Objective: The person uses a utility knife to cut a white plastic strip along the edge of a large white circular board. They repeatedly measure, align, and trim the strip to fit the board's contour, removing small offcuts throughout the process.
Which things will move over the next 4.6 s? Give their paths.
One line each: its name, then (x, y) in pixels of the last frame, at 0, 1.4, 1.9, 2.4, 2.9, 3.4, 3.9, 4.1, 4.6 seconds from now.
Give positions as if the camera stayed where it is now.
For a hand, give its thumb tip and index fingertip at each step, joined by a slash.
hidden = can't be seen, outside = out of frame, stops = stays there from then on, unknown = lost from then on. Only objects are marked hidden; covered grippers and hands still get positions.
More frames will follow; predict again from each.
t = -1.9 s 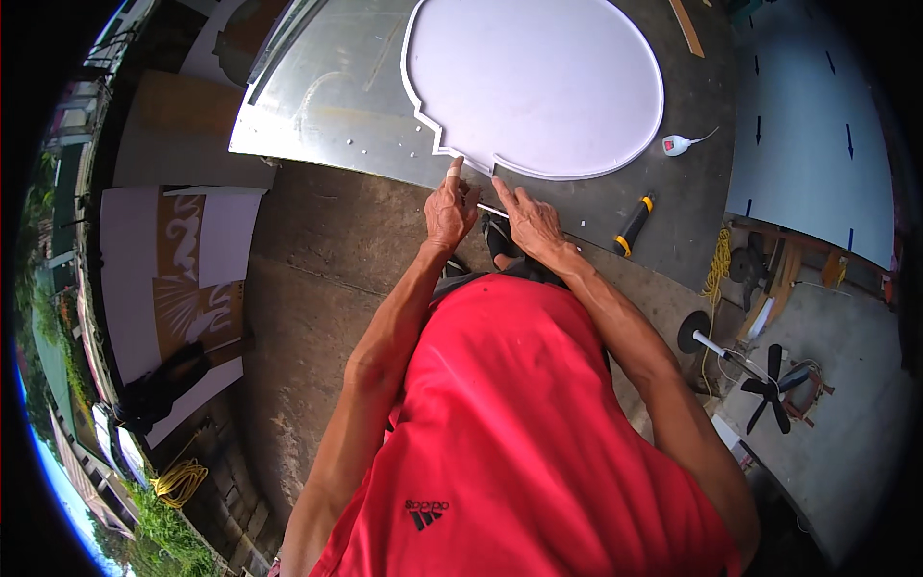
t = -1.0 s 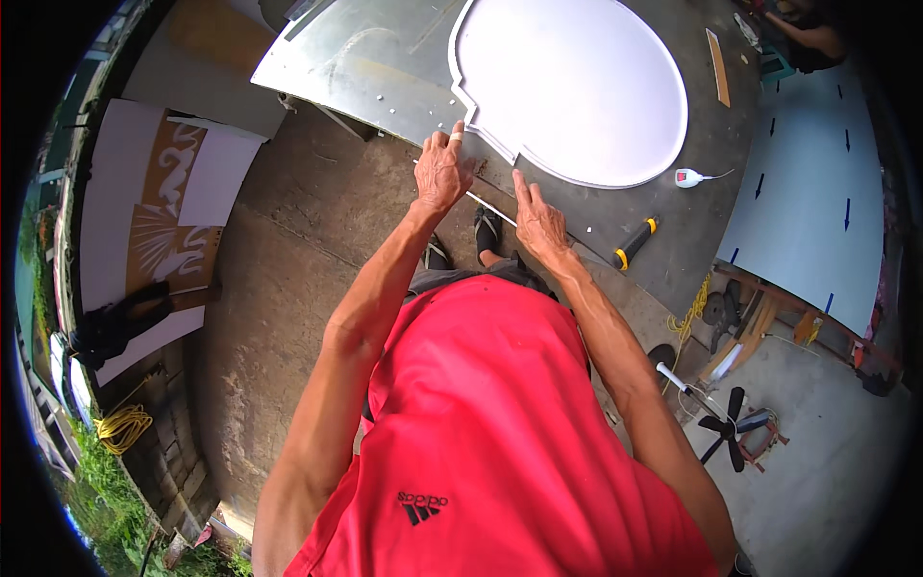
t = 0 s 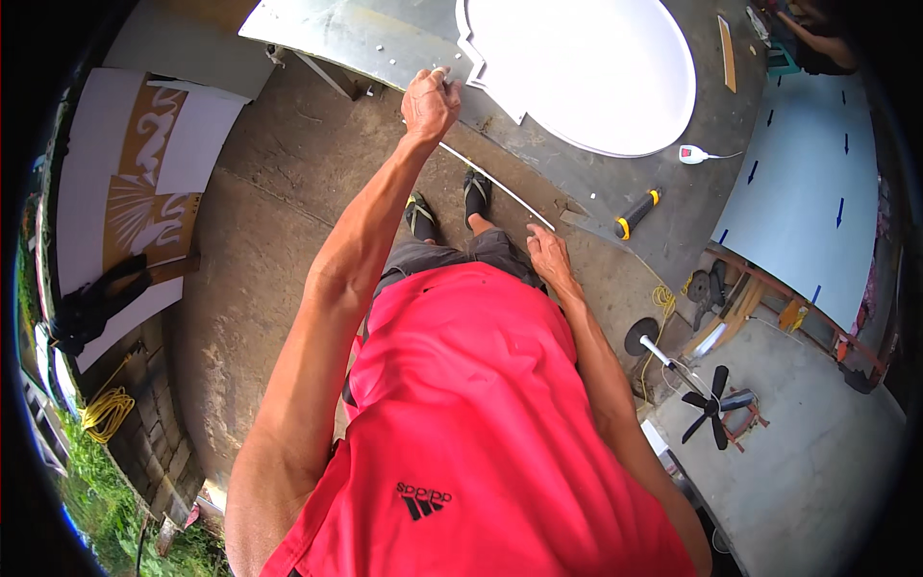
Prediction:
long white plastic strip: (482, 172) (459, 158) (438, 167) (350, 238) (492, 208) (519, 165) (489, 165) (486, 167) (449, 245)
left hand: (458, 88)/(447, 72) (383, 279)/(371, 272) (378, 281)/(366, 275) (248, 242)/(246, 221) (471, 146)/(482, 152) (497, 97)/(498, 89) (509, 107)/(514, 104) stops
right hand: (531, 237)/(528, 224) (470, 168)/(473, 158) (455, 173)/(457, 168) (392, 248)/(378, 236) (493, 239)/(494, 227) (505, 187)/(509, 190) (475, 178)/(482, 179) stops

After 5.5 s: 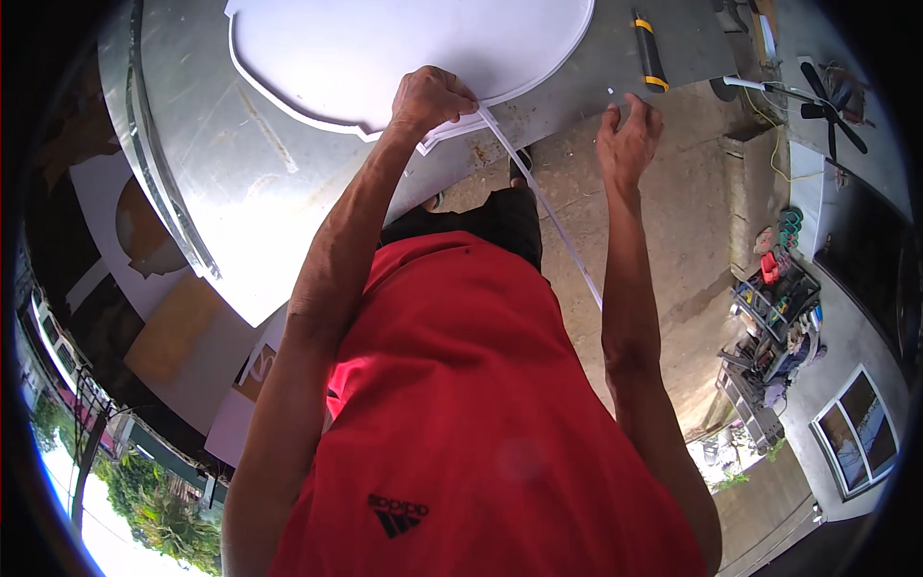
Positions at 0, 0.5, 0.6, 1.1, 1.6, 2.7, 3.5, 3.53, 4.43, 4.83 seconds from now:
long white plastic strip: (545, 206) (556, 221) (554, 218) (550, 201) stops
yellow and black utility knife: (649, 53) (645, 44) (648, 46) (546, 119) (538, 111) (535, 111) (535, 110) (535, 110) (532, 109) (543, 152)
right hand: (610, 106)/(628, 94) (635, 59)/(658, 43) (644, 58)/(659, 41) (561, 126)/(555, 106) (551, 115)/(543, 100) (550, 117)/(541, 100) (552, 119)/(542, 100) (552, 118)/(542, 100) (549, 115)/(541, 97) (530, 169)/(547, 160)

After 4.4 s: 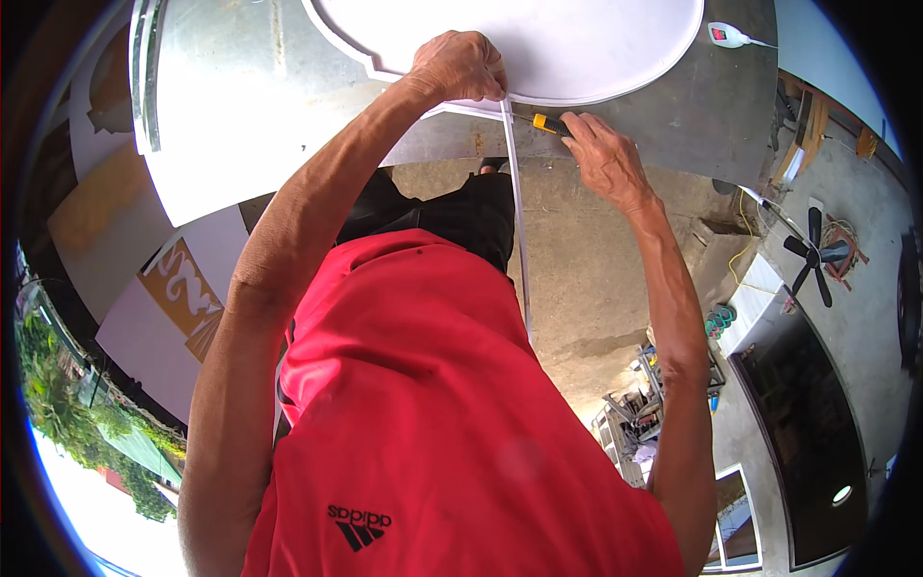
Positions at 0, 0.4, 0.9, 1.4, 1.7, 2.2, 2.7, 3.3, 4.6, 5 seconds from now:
long white plastic strip: (521, 224) (519, 220) (561, 224) (678, 223) (718, 248) (753, 332) (744, 412) (550, 466) (357, 393) (482, 147)
yellow and black utility knife: (557, 127) (544, 173) (595, 198) (706, 208) (738, 229) (745, 278) (726, 271) (725, 265) (673, 237) (638, 111)
left hand: (497, 94)/(497, 83) (493, 95)/(497, 86) (551, 112)/(539, 93) (730, 181)/(719, 169) (771, 209)/(757, 197) (884, 301)/(865, 267) unknown
right hand: (566, 138)/(569, 117) (521, 181)/(539, 178) (560, 194)/(568, 196) (679, 198)/(686, 193) (718, 217)/(722, 206) (730, 266)/(732, 253) (709, 254)/(714, 244) (707, 249)/(711, 240) (661, 232)/(657, 219) (611, 127)/(620, 121)

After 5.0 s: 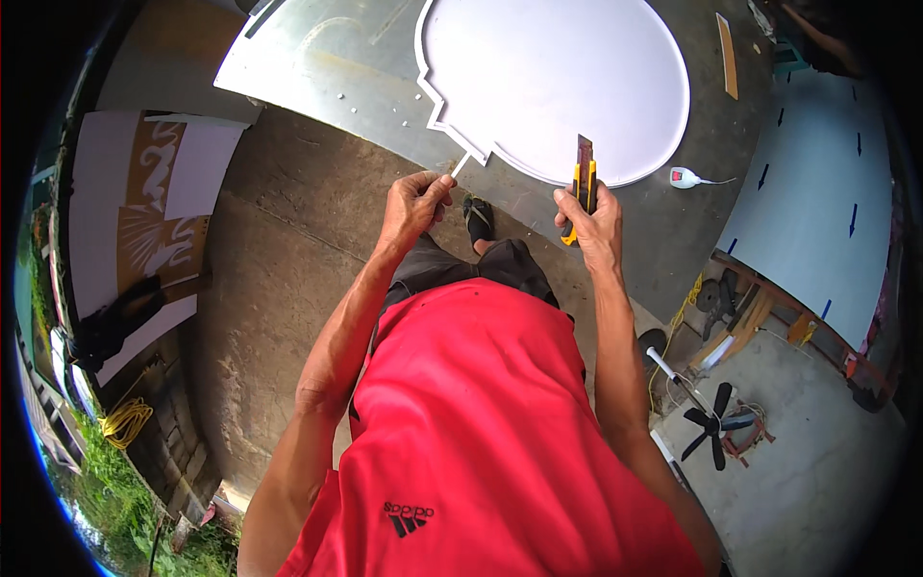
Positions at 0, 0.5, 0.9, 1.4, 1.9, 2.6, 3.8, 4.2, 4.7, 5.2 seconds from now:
long white plastic strip: (456, 172) (393, 350) (401, 317) (383, 296) (383, 285) (389, 293) (399, 311) (399, 310) stops
yellow and black utility knife: (583, 189) (544, 120) (514, 115) (506, 114) (502, 112) (502, 115) (496, 114) stops
left hand: (448, 174)/(452, 186) (472, 161)/(472, 174) (473, 161)/(470, 170) (476, 154)/(471, 163) (474, 154)/(469, 158) (474, 154)/(470, 161) (476, 156)/(475, 166) stops
right hand: (557, 191)/(566, 194) (525, 133)/(530, 124) (499, 130)/(504, 120) (492, 131)/(498, 123) (491, 130)/(493, 120) stops

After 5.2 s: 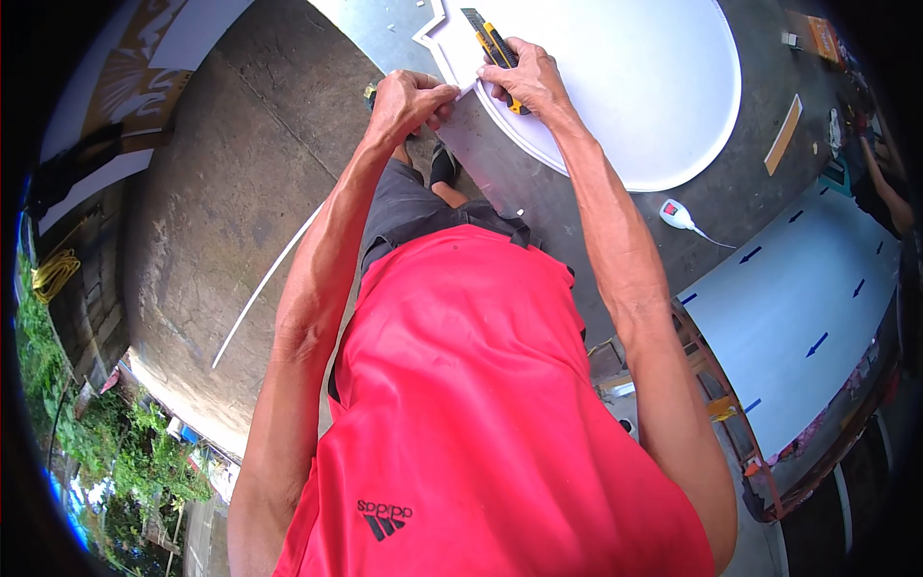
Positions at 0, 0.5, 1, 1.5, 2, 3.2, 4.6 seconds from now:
long white plastic strip: (310, 221) (307, 223) (305, 221) (305, 221) (306, 219) (304, 221) (341, 270)
yellow and black utility knife: (496, 56) (541, 87) (535, 99) (501, 123) (487, 120) (479, 115) (505, 200)
left hand: (456, 89)/(448, 102) (456, 89)/(448, 102) (456, 87)/(450, 98) (454, 90)/(450, 96) (456, 86)/(450, 98) (457, 86)/(450, 95) (484, 167)/(471, 177)
right hand: (481, 71)/(490, 62) (525, 76)/(525, 84) (518, 92)/(523, 103) (489, 132)/(509, 135) (480, 131)/(500, 131) (473, 130)/(494, 131) (495, 209)/(516, 210)

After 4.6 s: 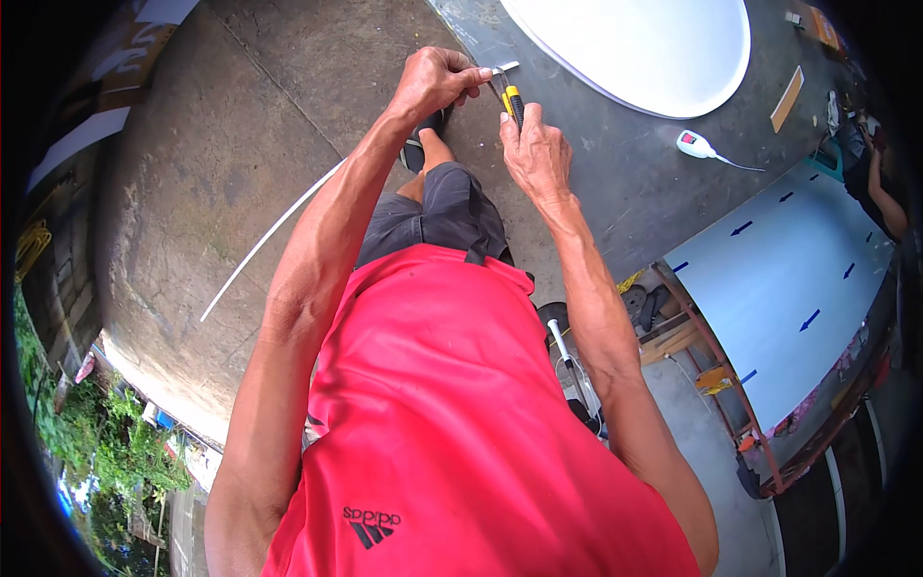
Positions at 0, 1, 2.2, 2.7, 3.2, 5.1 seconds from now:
long white plastic strip: (317, 185) (318, 180) (329, 172) (250, 129) hidden outside
yellow and black utility knife: (515, 110) (510, 109) (542, 139) (641, 184) (622, 139) (625, 50)
short white plastic piece: hidden hidden (629, 178) (627, 176) (613, 111) outside
left hand: (494, 72)/(477, 85) (495, 73)/(479, 81) (495, 76)/(480, 81) (480, 77)/(469, 74) outside outside
right hand: (504, 118)/(526, 123) (497, 121)/(516, 128) (534, 145)/(554, 144) (621, 180)/(629, 187) (603, 120)/(601, 123) (565, 5)/outside

